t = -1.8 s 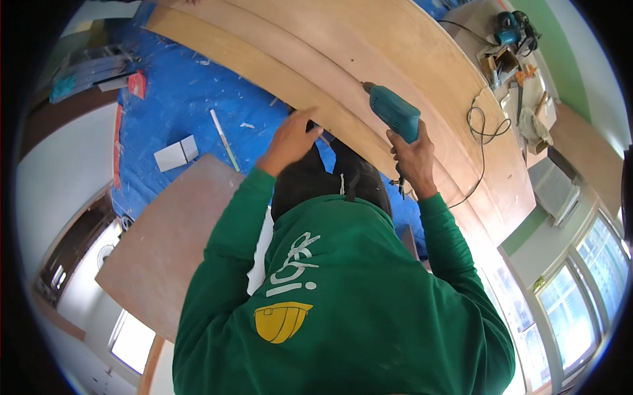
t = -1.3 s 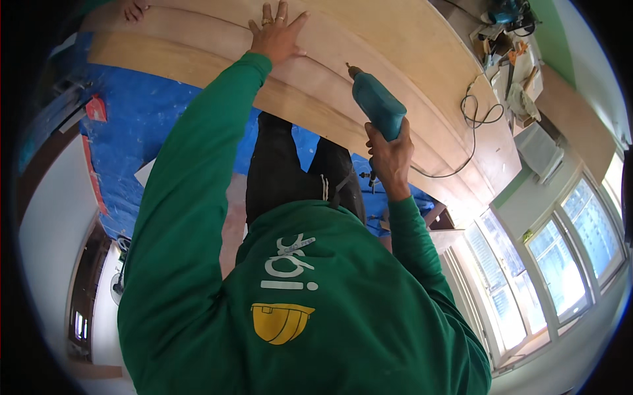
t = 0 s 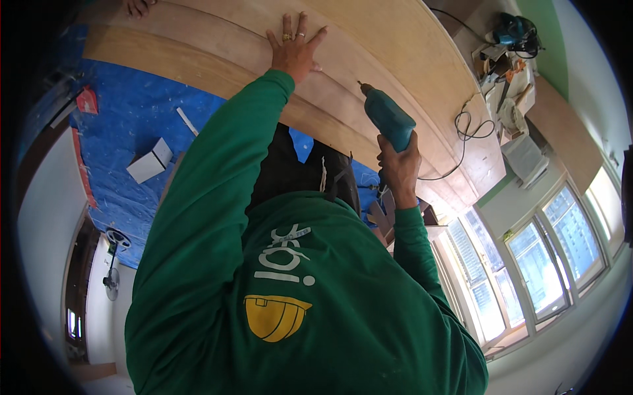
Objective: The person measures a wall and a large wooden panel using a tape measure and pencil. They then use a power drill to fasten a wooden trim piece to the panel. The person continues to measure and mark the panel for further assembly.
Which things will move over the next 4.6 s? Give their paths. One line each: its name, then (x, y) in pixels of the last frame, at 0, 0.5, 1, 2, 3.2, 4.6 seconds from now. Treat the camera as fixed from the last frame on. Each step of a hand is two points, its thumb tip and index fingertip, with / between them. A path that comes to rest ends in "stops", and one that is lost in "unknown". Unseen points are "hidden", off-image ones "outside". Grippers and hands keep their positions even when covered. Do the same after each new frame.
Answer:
teal corded power drill: (389, 118) (386, 106) (385, 109) (417, 156) (389, 134) outside
left hand: (317, 63)/(326, 28) (317, 62)/(328, 28) (319, 63)/(329, 28) (377, 85)/(379, 98) (225, 56)/(230, 54) (157, 23)/outside
right hand: (382, 137)/(399, 130) (382, 127)/(401, 115) (380, 131)/(399, 120) (410, 178)/(416, 172) (387, 164)/(397, 149) (106, 14)/outside

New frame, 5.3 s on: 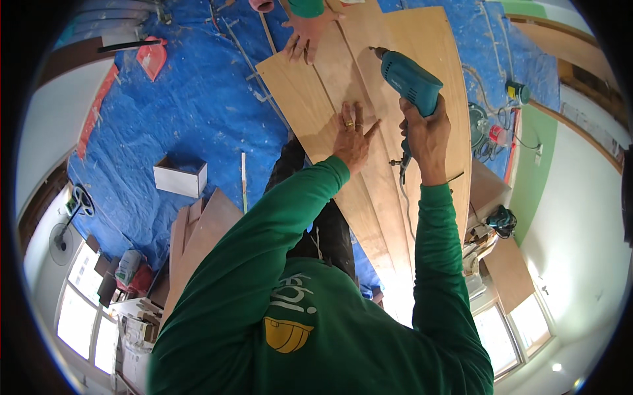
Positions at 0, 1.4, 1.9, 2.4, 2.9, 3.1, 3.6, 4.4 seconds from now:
teal corded power drill: (411, 81) (405, 61) (402, 59) (411, 60) (412, 58) (414, 59) (418, 101) (429, 283)
right hand: (406, 101)/(419, 95) (400, 79)/(412, 82) (399, 76)/(410, 83) (406, 74)/(414, 83) (406, 73)/(418, 79) (408, 75)/(420, 83) (411, 120)/(422, 118) (416, 295)/(435, 281)

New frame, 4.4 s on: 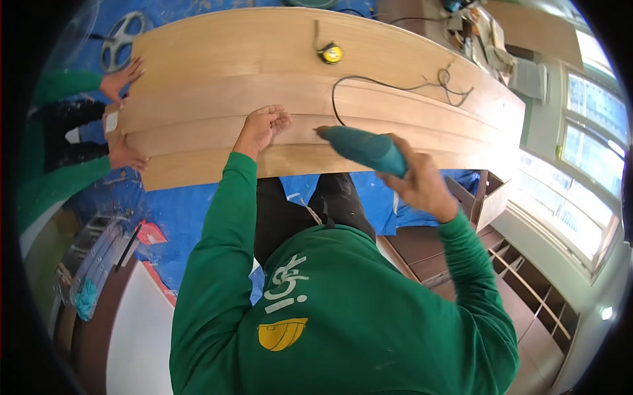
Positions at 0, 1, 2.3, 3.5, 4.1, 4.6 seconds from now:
teal corded power drill: (366, 149) (439, 61) (407, 50) stops
narrow wooden trim strip: (321, 103) (321, 103) (357, 113) (375, 130) (382, 102) (321, 85)
wide plywood plank: (309, 131) (309, 131) (309, 131) (309, 131) (309, 131) (296, 150)
left hand: (276, 113)/(283, 110) (281, 195)/(273, 190) (298, 121)/(303, 77) (320, 140)/(318, 106) (333, 107)/(332, 75) (264, 161)/(239, 167)
right hand: (383, 175)/(386, 135) (449, 70)/(442, 69) (399, 133)/(407, 102) (405, 148)/(413, 120) (421, 112)/(427, 94) (394, 135)/(402, 117)

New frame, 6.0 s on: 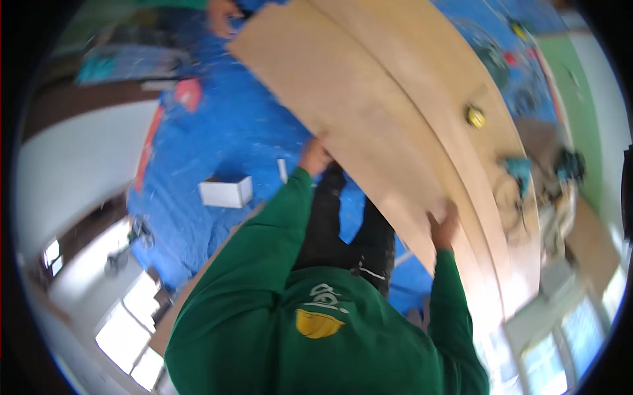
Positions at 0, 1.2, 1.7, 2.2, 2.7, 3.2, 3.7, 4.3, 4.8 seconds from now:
wide plywood plank: (391, 163) (376, 149) (374, 155) (366, 159) (372, 160) (386, 159) (388, 178) (406, 195) (410, 203)
left hand: (333, 153)/(329, 133) (332, 135)/(335, 134) (333, 134)/(335, 133) (333, 133)/(337, 133) (333, 140)/(330, 141) (301, 248)/(296, 251) (302, 271)/(310, 271) outside outside

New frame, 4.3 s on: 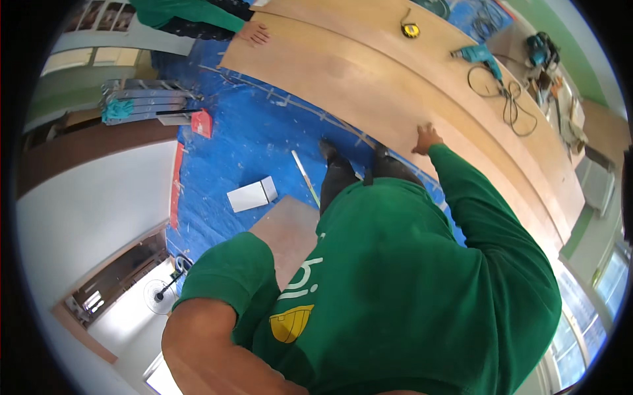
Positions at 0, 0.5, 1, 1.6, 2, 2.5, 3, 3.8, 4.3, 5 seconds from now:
wide plywood plank: (381, 107) (383, 108) (386, 110) (389, 114) (370, 111) (371, 109) (363, 114) (373, 112) (364, 115) (375, 114)
left hand: outside outside outside (339, 31)/(366, 32) (327, 85)/(305, 58) (332, 86)/(304, 63) (329, 85)/(303, 66) (329, 84)/(306, 70) stops
right hand: (413, 154)/(419, 128) (412, 151)/(417, 127) (412, 151)/(417, 128) (400, 143)/(431, 145) (393, 137)/(430, 146) (391, 135)/(428, 145) unknown

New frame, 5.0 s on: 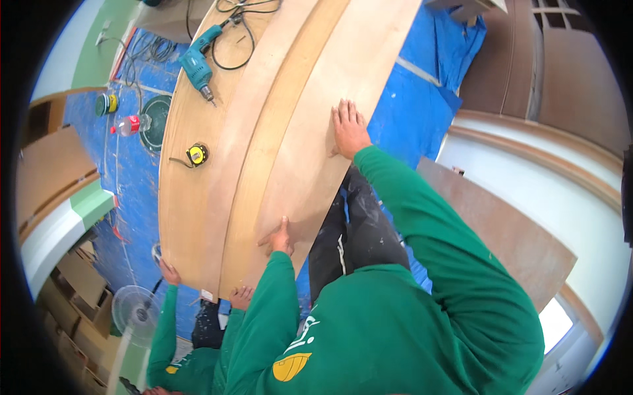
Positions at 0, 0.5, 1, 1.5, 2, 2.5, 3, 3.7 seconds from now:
wide plywood plank: (309, 168) (310, 167) (307, 176) (311, 160) (337, 134) (354, 119) (355, 85) (339, 101)
left hand: (280, 220)/(269, 235) (289, 220)/(260, 219) (291, 221)/(262, 217) (287, 222)/(259, 220) (323, 190)/(283, 165) (316, 192)/(278, 164) (315, 192)/(279, 164) (326, 187)/(292, 160)
right hand: (333, 153)/(337, 106) (338, 156)/(342, 108) (343, 153)/(344, 106) (336, 157)/(340, 110) (326, 138)/(334, 109) (338, 145)/(351, 131) (335, 154)/(335, 148) (417, 212)/(422, 209)

